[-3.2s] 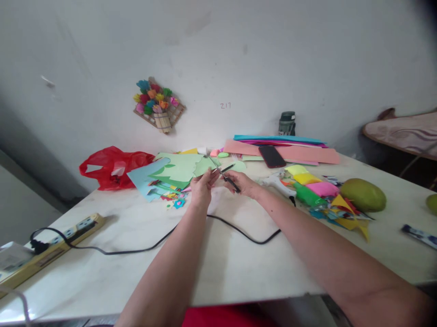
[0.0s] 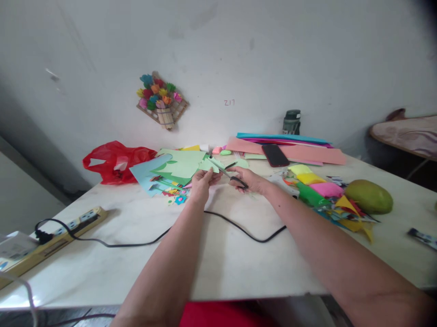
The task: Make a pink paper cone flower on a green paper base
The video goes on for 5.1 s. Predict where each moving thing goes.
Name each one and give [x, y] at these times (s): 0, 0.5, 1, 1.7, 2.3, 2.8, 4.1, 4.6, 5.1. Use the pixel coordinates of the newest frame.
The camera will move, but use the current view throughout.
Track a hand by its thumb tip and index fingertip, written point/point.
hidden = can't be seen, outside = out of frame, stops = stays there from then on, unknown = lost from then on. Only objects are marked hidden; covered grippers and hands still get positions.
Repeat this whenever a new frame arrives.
light green scalloped paper cutout: [208, 164] [208, 164] [209, 164] [211, 165] [211, 165] [212, 165] [216, 169] stops

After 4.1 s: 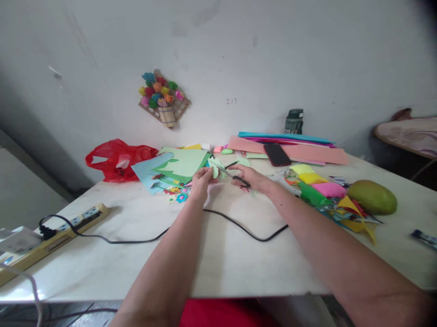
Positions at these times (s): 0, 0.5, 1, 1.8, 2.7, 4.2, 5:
black-handled scissors: [232, 175] [232, 176] [232, 176] [232, 176] [234, 177] hidden [253, 178]
light green scalloped paper cutout: [217, 168] [218, 169] [219, 170] [220, 173] [222, 183] [227, 190] [224, 194]
left hand: [214, 168]/[213, 172] [214, 168]/[213, 172] [215, 169]/[215, 173] [217, 169]/[214, 173] [216, 170]/[214, 173] [226, 171]/[226, 170] [223, 174]/[219, 182]
right hand: [230, 183]/[227, 171] [230, 183]/[227, 171] [230, 183]/[227, 170] [230, 184]/[227, 171] [231, 184]/[228, 172] [228, 177]/[226, 177] [235, 192]/[226, 191]

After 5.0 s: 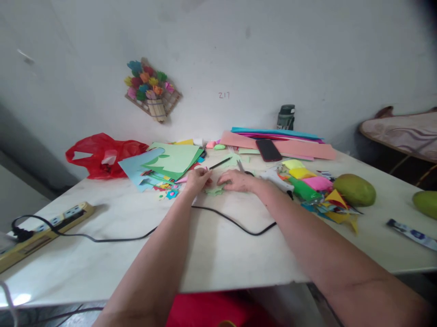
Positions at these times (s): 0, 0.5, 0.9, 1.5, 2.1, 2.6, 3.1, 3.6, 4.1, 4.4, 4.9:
light green scalloped paper cutout: [215, 190] [218, 172] [219, 173] [217, 175] [213, 171] [218, 162] [222, 161] [227, 155] [206, 158] [223, 151] [205, 158]
pink paper cone: [186, 177] [186, 177] [186, 177] [186, 177] [186, 177] [186, 177] [204, 174] [213, 166] [207, 167] [210, 164] [206, 159]
left hand: [214, 170]/[210, 178] [216, 171]/[211, 165] [215, 175]/[210, 165] [214, 171]/[213, 169] [205, 160]/[208, 165] [201, 162]/[199, 164] [210, 180]/[203, 165] [220, 173]/[211, 160] [216, 171]/[205, 161] [217, 170]/[207, 155] [211, 170]/[202, 168]
right hand: [226, 187]/[217, 187] [224, 170]/[223, 170] [224, 164]/[224, 168] [222, 167]/[224, 169] [216, 171]/[224, 174] [224, 163]/[229, 166] [227, 161]/[230, 167] [227, 160]/[223, 156] [221, 168]/[213, 160] [226, 160]/[220, 151] [219, 169]/[208, 161]

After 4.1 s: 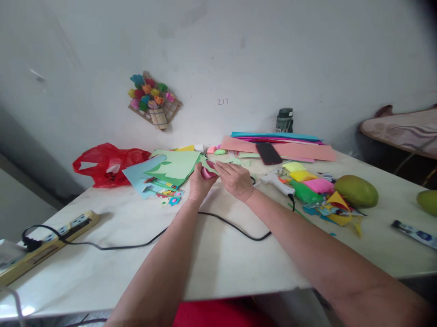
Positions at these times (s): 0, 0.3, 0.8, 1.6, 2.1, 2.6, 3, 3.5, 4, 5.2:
light green scalloped paper cutout: [207, 163] [222, 156] [205, 164] [207, 164] [202, 162] [201, 161] [201, 161] [200, 161] [198, 161] [211, 149]
pink paper cone: [208, 173] [210, 170] [207, 165] [207, 163] [202, 160] [201, 160] [200, 160] [200, 159] [198, 160] [197, 165]
left hand: [217, 176]/[205, 166] [218, 175]/[207, 161] [212, 175]/[203, 174] [217, 174]/[205, 168] [212, 170]/[200, 173] [211, 170]/[200, 173] [212, 168]/[198, 171] [211, 168]/[198, 173] [210, 168]/[197, 172] [208, 168]/[194, 158]
right hand: [221, 173]/[213, 166] [226, 165]/[220, 157] [219, 174]/[209, 167] [222, 158]/[224, 166] [209, 152]/[212, 159] [209, 156]/[214, 159] [208, 157]/[214, 160] [208, 157]/[212, 159] [212, 152]/[214, 150] [217, 147]/[217, 151]

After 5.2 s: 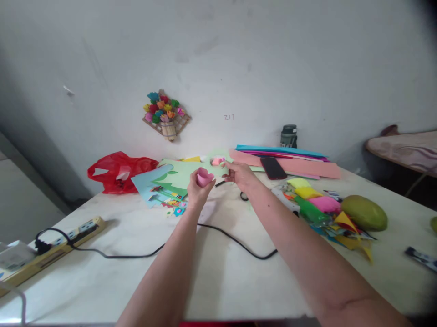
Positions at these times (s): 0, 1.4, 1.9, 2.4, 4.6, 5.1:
light green scalloped paper cutout: [218, 163] [209, 167] [204, 177] [207, 177] stops
right hand: [223, 161]/[223, 165] [214, 174]/[208, 167] [208, 185]/[206, 169] [216, 169]/[218, 175] [218, 170]/[222, 172] [218, 170]/[220, 173]

